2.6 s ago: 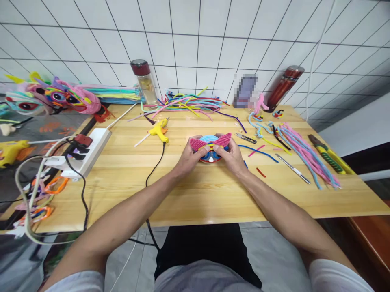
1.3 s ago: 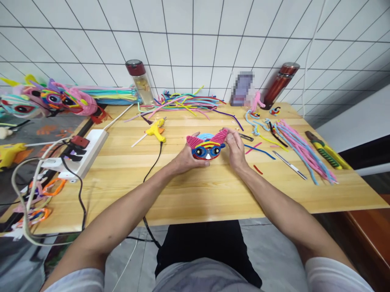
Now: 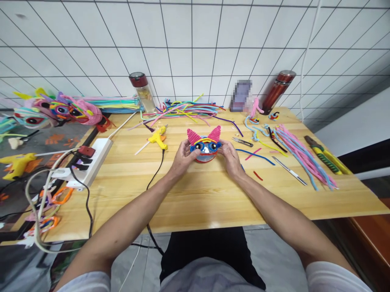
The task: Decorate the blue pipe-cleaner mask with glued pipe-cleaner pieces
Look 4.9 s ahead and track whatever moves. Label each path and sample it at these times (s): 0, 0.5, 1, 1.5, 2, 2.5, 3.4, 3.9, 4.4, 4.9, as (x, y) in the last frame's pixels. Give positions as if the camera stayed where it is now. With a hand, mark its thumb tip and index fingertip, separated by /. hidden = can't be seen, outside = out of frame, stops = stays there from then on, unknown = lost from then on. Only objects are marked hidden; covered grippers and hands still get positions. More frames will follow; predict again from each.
blue pipe-cleaner mask with pink ears: (205, 147) (203, 148) (203, 149) (204, 149) (204, 150) (205, 144) (189, 135) (203, 145) (206, 146) (208, 150)
left hand: (200, 150)/(195, 141) (208, 162)/(197, 145) (211, 161)/(201, 143) (209, 164)/(197, 144) (209, 163)/(197, 144) (211, 158)/(199, 138) (199, 143)/(185, 134) (213, 155)/(198, 145) (214, 158)/(201, 145) (216, 164)/(202, 146)
right hand: (223, 144)/(217, 141) (221, 147)/(216, 140) (221, 148)/(218, 140) (217, 150)/(215, 142) (213, 150)/(212, 144) (219, 147)/(217, 138) (228, 143)/(226, 135) (235, 142)/(231, 136) (230, 146)/(224, 140) (224, 149)/(218, 142)

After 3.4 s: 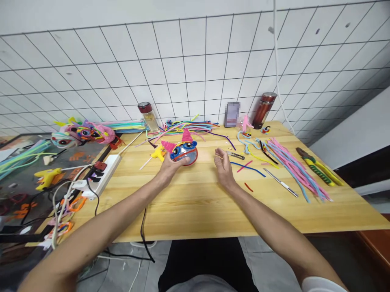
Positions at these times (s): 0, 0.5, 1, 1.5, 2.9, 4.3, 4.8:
blue pipe-cleaner mask with pink ears: (183, 151) (196, 159) (199, 160) (200, 164) stops
left hand: (190, 157)/(181, 149) (204, 168)/(192, 159) (205, 170)/(195, 158) (207, 176)/(196, 160) (205, 174)/(194, 161) (204, 173)/(193, 162) (206, 176)/(195, 162)
right hand: (216, 156)/(217, 149) (223, 156)/(222, 150) (218, 159)/(215, 154) (213, 162)/(210, 156) (205, 171)/(207, 158) (204, 170)/(207, 156) (224, 157)/(226, 152)

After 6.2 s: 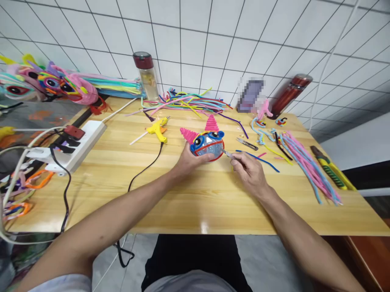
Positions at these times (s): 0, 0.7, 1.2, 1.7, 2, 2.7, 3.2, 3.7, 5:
left hand: (216, 155)/(207, 141) (219, 160)/(209, 142) (221, 158)/(212, 147) stops

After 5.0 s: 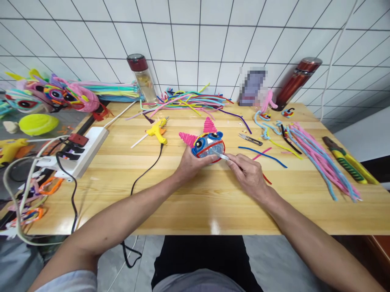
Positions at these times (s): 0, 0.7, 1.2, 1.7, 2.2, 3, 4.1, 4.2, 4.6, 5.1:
blue pipe-cleaner mask with pink ears: (208, 144) (207, 145) (207, 144) (204, 143) (196, 137) (204, 141) (211, 149) (211, 148) (210, 148) hidden
slim silver craft knife: (229, 159) (228, 160) (232, 159) (233, 160) (236, 154) (225, 153) (292, 157) (294, 160) (306, 169) (305, 171)
left hand: (220, 156)/(210, 146) (219, 156)/(209, 146) (220, 157)/(209, 145) (218, 155)/(206, 144) (209, 146)/(193, 137) (217, 154)/(202, 139) (218, 163)/(206, 141) stops
right hand: (228, 161)/(220, 156) (229, 162)/(221, 156) (231, 161)/(224, 157) (234, 161)/(227, 161) (237, 152)/(237, 160) (225, 156)/(222, 155) (291, 159)/(290, 156) (294, 161)/(291, 160) (312, 168)/(306, 169) (306, 173)/(307, 177)

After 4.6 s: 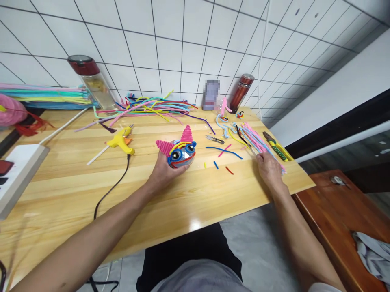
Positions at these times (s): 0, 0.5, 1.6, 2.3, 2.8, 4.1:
right hand: (258, 156)/(256, 158) (255, 161)/(256, 164) (188, 154)/(190, 146) (191, 151)/(190, 148) (191, 154)/(187, 153) (195, 154)/(193, 157)

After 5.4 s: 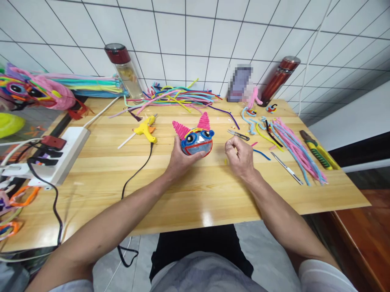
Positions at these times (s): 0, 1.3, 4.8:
blue pipe-cleaner mask with pink ears: (196, 140) (202, 147) (202, 146)
left hand: (206, 153)/(188, 141) (191, 140)/(194, 134) (177, 131)/(181, 146)
right hand: (226, 147)/(227, 152) (206, 158)/(207, 140) (240, 146)/(234, 149)

